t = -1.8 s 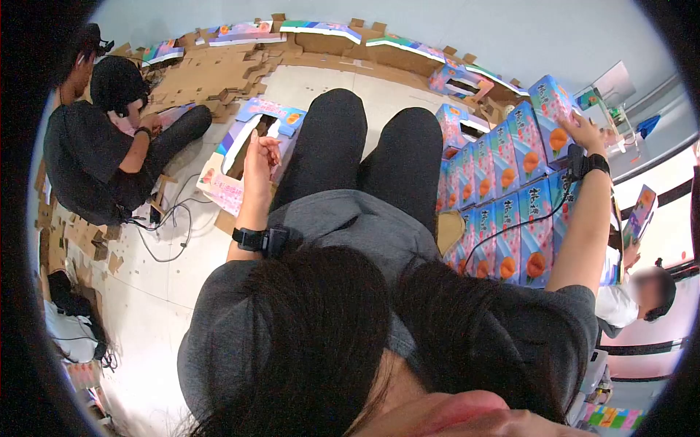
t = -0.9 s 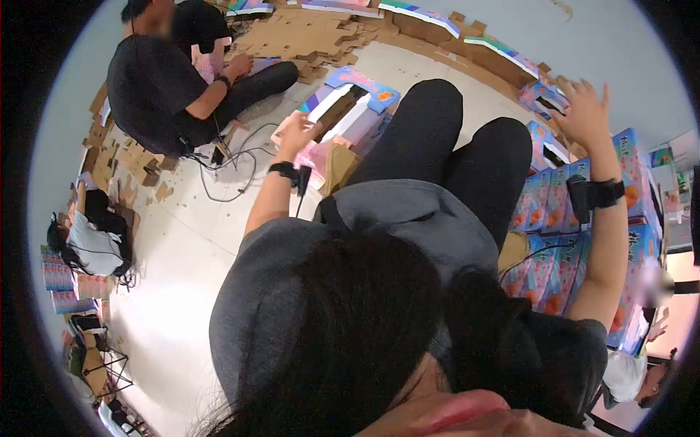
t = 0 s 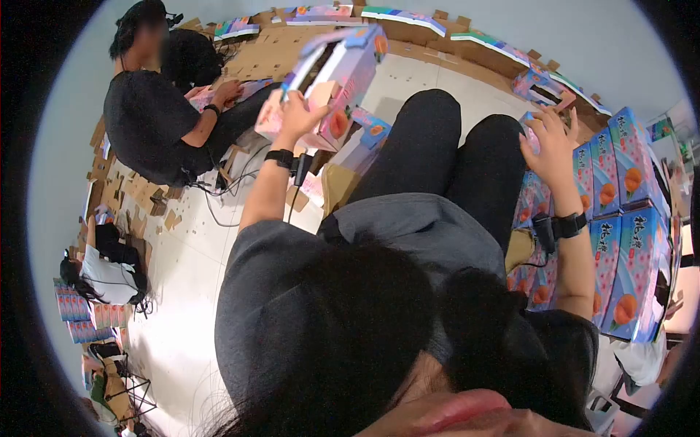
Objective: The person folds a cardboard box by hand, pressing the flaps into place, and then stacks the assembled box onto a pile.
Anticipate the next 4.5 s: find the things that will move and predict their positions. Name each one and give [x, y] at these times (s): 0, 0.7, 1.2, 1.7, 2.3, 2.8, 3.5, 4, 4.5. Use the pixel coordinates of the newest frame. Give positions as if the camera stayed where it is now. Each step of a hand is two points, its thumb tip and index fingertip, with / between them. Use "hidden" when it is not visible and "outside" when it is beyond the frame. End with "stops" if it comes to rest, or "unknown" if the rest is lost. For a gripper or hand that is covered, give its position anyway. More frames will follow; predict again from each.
peach-print cardboard gift box: [326, 87] [519, 54] [542, 90] [562, 123] [519, 198] [544, 137] [549, 115] [595, 152] [588, 145]
left hand: [329, 109]/[301, 100] [491, 162]/[458, 119] [485, 194]/[467, 124] [339, 118]/[281, 53] [413, 190]/[392, 111] [447, 121]/[458, 123] [471, 193]/[478, 184] [433, 202]/[454, 109] [455, 202]/[449, 118]
right hand: [526, 135]/[529, 122] [482, 164]/[552, 117] [527, 169]/[581, 134] [582, 202]/[628, 190] [602, 233]/[638, 205] [554, 209]/[589, 198] [549, 202]/[566, 173] [580, 240]/[580, 209] [562, 235]/[568, 199]

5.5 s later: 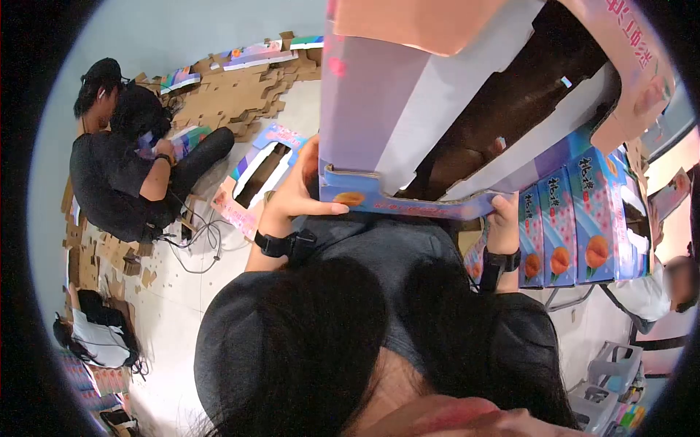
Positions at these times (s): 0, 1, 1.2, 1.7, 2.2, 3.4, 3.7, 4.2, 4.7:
peach-print cardboard gift box: [481, 109] [460, 89] [447, 88] [466, 78] [454, 74] [398, 80] [407, 83] [404, 81] [388, 67]
left hand: [346, 211]/[335, 135] [370, 187]/[336, 110] [373, 176]/[325, 113] [365, 158]/[318, 127] [362, 148]/[322, 120] [355, 158]/[310, 113] [334, 161]/[302, 117] [257, 175]/[270, 115] [308, 134]/[303, 101]
right hand: [490, 195]/[499, 158] [416, 185]/[438, 162] [411, 179]/[441, 155] [412, 168]/[440, 157] [411, 152]/[434, 146] [412, 172]/[420, 160] [546, 84]/[556, 75] [535, 139]/[516, 95] [520, 123]/[550, 92]

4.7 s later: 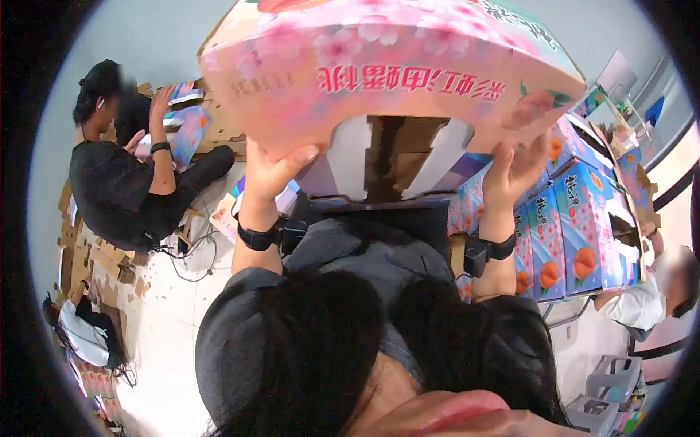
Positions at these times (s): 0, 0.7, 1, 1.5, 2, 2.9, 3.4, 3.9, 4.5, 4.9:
peach-print cardboard gift box: [388, 98] [399, 98] [396, 95] [392, 96] [395, 101] [414, 101] [616, 184] [627, 246] [593, 237] [593, 235]
left hand: [317, 155]/[312, 126] [314, 127]/[258, 86] [337, 168]/[321, 133] [332, 160]/[326, 139] [331, 175]/[325, 152] [285, 156]/[316, 141] [301, 161]/[327, 149] [305, 160]/[328, 151] [305, 160]/[327, 151] [296, 161]/[326, 154]
right hand: [502, 146]/[531, 117] [367, 195]/[367, 182] [375, 183]/[378, 174] [376, 178]/[397, 166] [371, 210]/[367, 163] [393, 200]/[384, 161] [570, 252]/[626, 231] [622, 241]/[645, 232] [595, 244]/[623, 230] [595, 267]/[617, 260]

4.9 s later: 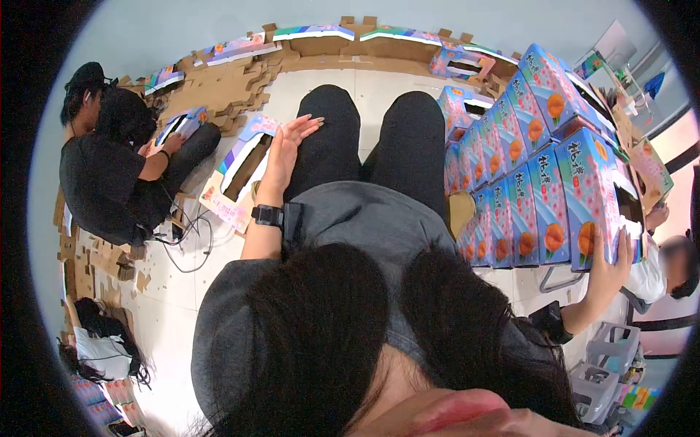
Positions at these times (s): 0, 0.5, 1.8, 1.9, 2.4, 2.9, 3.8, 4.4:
peach-print cardboard gift box: [180, 128] [180, 128] [180, 128] [180, 128] [180, 128] [254, 135] [242, 145] [240, 145]
right hand: [602, 234]/[625, 228] [600, 223]/[623, 217] [438, 189]/[437, 187] [430, 175]/[428, 178] [434, 184]/[432, 188] [430, 175]/[426, 178] [436, 183]/[432, 183] [437, 184]/[432, 184]

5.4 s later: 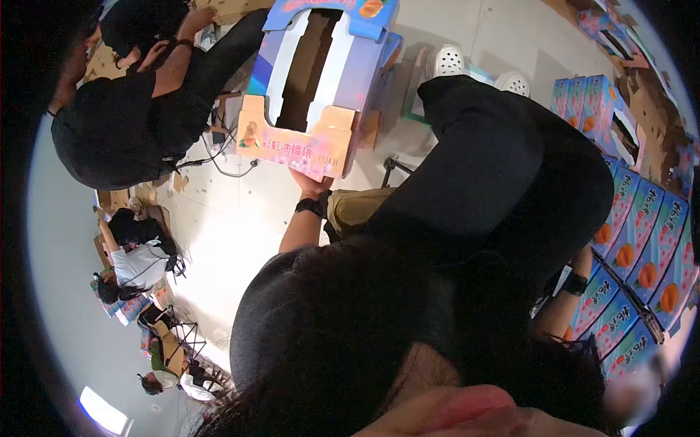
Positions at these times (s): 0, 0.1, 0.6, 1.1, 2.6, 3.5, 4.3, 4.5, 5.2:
peach-print cardboard gift box: [315, 82] [313, 82] [316, 79] [316, 82] [319, 79] [320, 75] [317, 64] [320, 65] [324, 72]
left hand: [286, 156]/[311, 139] [289, 153]/[315, 136] [293, 148]/[318, 131] [303, 145]/[326, 131] [297, 137]/[334, 132] [245, 158]/[272, 148] [262, 130]/[273, 129] [257, 129]/[264, 129] [239, 127]/[247, 117]
right hand: [574, 234]/[571, 224] [575, 236]/[571, 225] [578, 238]/[575, 232] [576, 234]/[571, 231] [568, 239]/[564, 235] [569, 238]/[564, 235] [568, 232]/[564, 222] [569, 230]/[566, 219] [572, 236]/[568, 226]

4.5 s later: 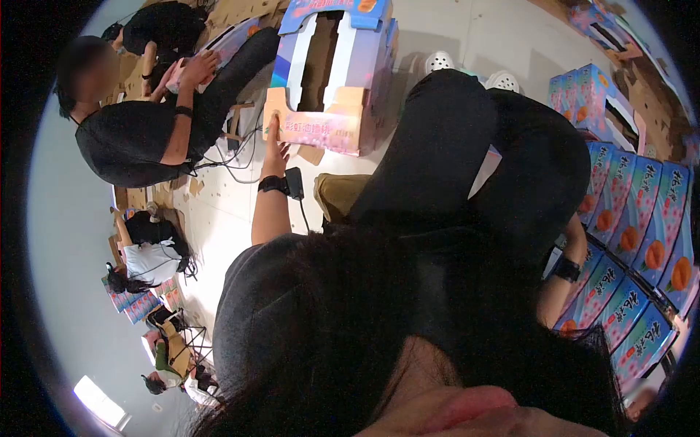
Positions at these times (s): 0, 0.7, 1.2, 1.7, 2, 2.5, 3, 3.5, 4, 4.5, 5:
peach-print cardboard gift box: [328, 71] [332, 77] [309, 79] [247, 77] [547, 85] [609, 130] [598, 142] [599, 141] [572, 95] [602, 94] [584, 75]
left hand: [272, 121]/[278, 125] [257, 121]/[264, 114] [214, 119]/[201, 134] [159, 221]/[155, 178] [325, 199]/[362, 138] [476, 233]/[440, 144] [450, 269]/[456, 180] [440, 275]/[457, 197] [411, 289]/[430, 156] [416, 342]/[475, 274] [463, 286]/[472, 246]
right hand: [566, 208]/[563, 200] [573, 220]/[569, 212] [565, 202]/[562, 194] [596, 216]/[599, 208] [595, 297]/[594, 235] [607, 250]/[600, 217] [576, 273]/[585, 239] [545, 298]/[575, 258] [582, 264]/[600, 226] [548, 287]/[570, 242] [537, 270]/[591, 232]

